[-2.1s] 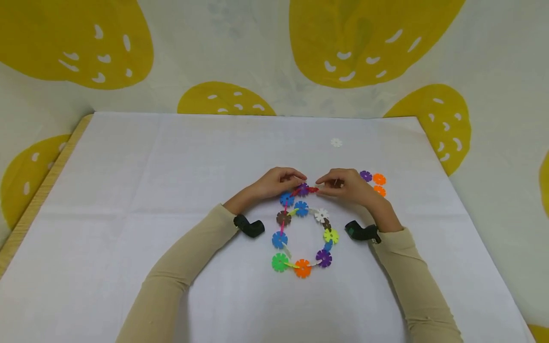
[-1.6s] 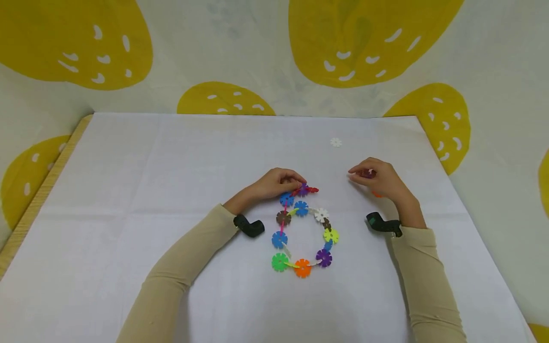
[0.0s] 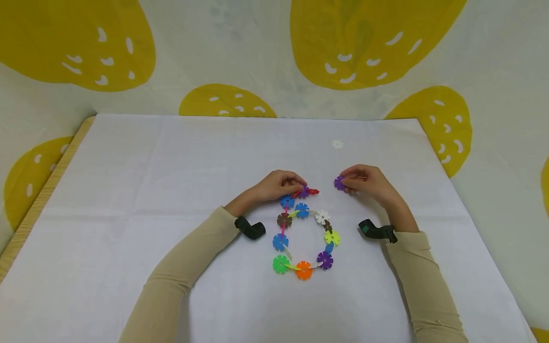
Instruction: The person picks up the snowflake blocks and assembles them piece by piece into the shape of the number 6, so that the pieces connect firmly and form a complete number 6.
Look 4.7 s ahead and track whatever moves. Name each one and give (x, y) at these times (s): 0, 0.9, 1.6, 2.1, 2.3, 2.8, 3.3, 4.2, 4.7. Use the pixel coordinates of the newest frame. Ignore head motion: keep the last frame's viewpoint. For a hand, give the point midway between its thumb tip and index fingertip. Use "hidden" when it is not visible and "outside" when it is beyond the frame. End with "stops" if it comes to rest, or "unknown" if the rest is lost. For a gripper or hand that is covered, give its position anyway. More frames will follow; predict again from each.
purple snowflake block: (341, 183) (321, 190) (319, 192) (319, 194) (319, 194) (318, 194) stops
orange snowflake block: (380, 194) (380, 194) (380, 194) (380, 194) (380, 194) (380, 194) (380, 192) (369, 198) (344, 193)
right hand: (347, 179) (328, 187) (326, 188) (340, 186) (351, 181) (378, 185) (389, 194) (378, 198) (354, 194)

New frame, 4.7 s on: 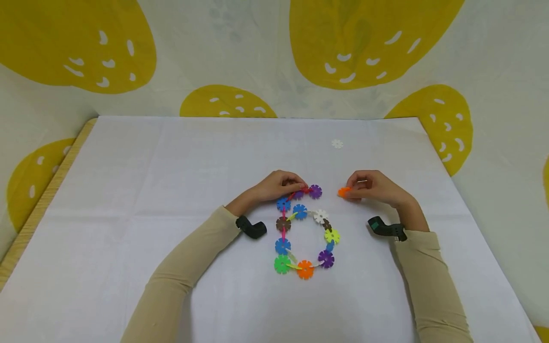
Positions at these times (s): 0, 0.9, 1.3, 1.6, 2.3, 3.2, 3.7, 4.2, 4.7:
orange snowflake block: (344, 192) (326, 191) (323, 191) (320, 191) (316, 190) stops
right hand: (354, 193) (335, 194) (332, 195) (329, 195) (324, 194) (357, 185) (382, 178) stops

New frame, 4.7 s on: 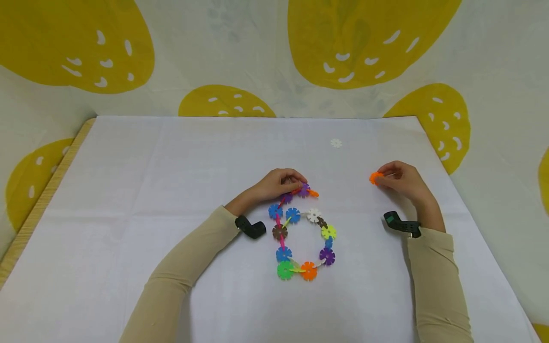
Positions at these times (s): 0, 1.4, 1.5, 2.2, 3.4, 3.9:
orange snowflake block: (376, 178) (326, 195) (324, 196) (323, 195) stops
right hand: (384, 176) (332, 191) (330, 191) (329, 191) (326, 189) (335, 174)

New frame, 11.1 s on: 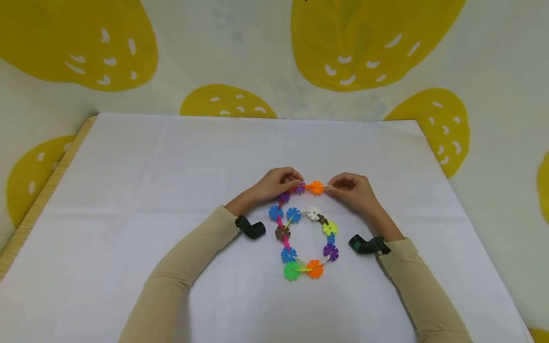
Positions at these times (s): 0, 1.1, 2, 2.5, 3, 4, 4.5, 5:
multicolored snowflake block number 6: (293, 215) (295, 216) (290, 205) (289, 203) (289, 203) (289, 204) (288, 203) (287, 196)
purple snowflake block: (299, 189) (299, 189) (297, 185) (298, 185) (298, 185) (299, 186) (300, 182) (300, 175)
white snowflake block: (327, 187) (328, 193) (326, 197) (326, 198) (326, 197) (325, 197) (329, 190) (328, 182)
left hand: (307, 182) (294, 229) (288, 234) (301, 249) (301, 248) (299, 228) (302, 258) (295, 250)
right hand: (334, 189) (325, 231) (316, 256) (316, 261) (313, 258) (333, 203) (336, 191) (336, 183)

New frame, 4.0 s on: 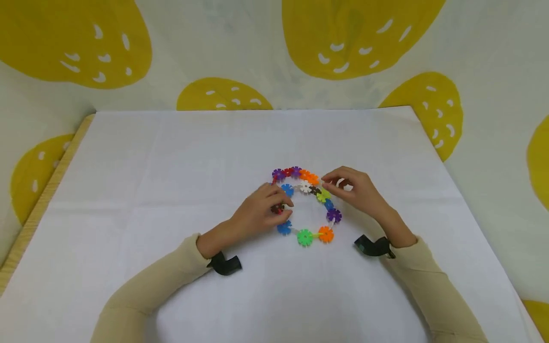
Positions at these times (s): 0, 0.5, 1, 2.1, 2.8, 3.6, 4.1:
multicolored snowflake block number 6: (287, 191) (286, 191) (285, 184) (283, 170) (282, 145) stops
purple snowflake block: (296, 172) (297, 170) (297, 163) (297, 150) (294, 127) stops
orange snowflake block: (305, 174) (308, 172) (306, 164) (306, 152) (301, 129) stops
orange snowflake block: (312, 179) (316, 174) (315, 167) (313, 155) (309, 131) stops
white snowflake block: (322, 182) (326, 176) (325, 169) (323, 155) (318, 132) stops
left hand: (298, 213) (302, 242) (295, 235) (290, 217) (289, 184) (279, 173) (278, 173)
right hand: (330, 188) (333, 178) (333, 169) (331, 156) (328, 131) (291, 184) (285, 190)

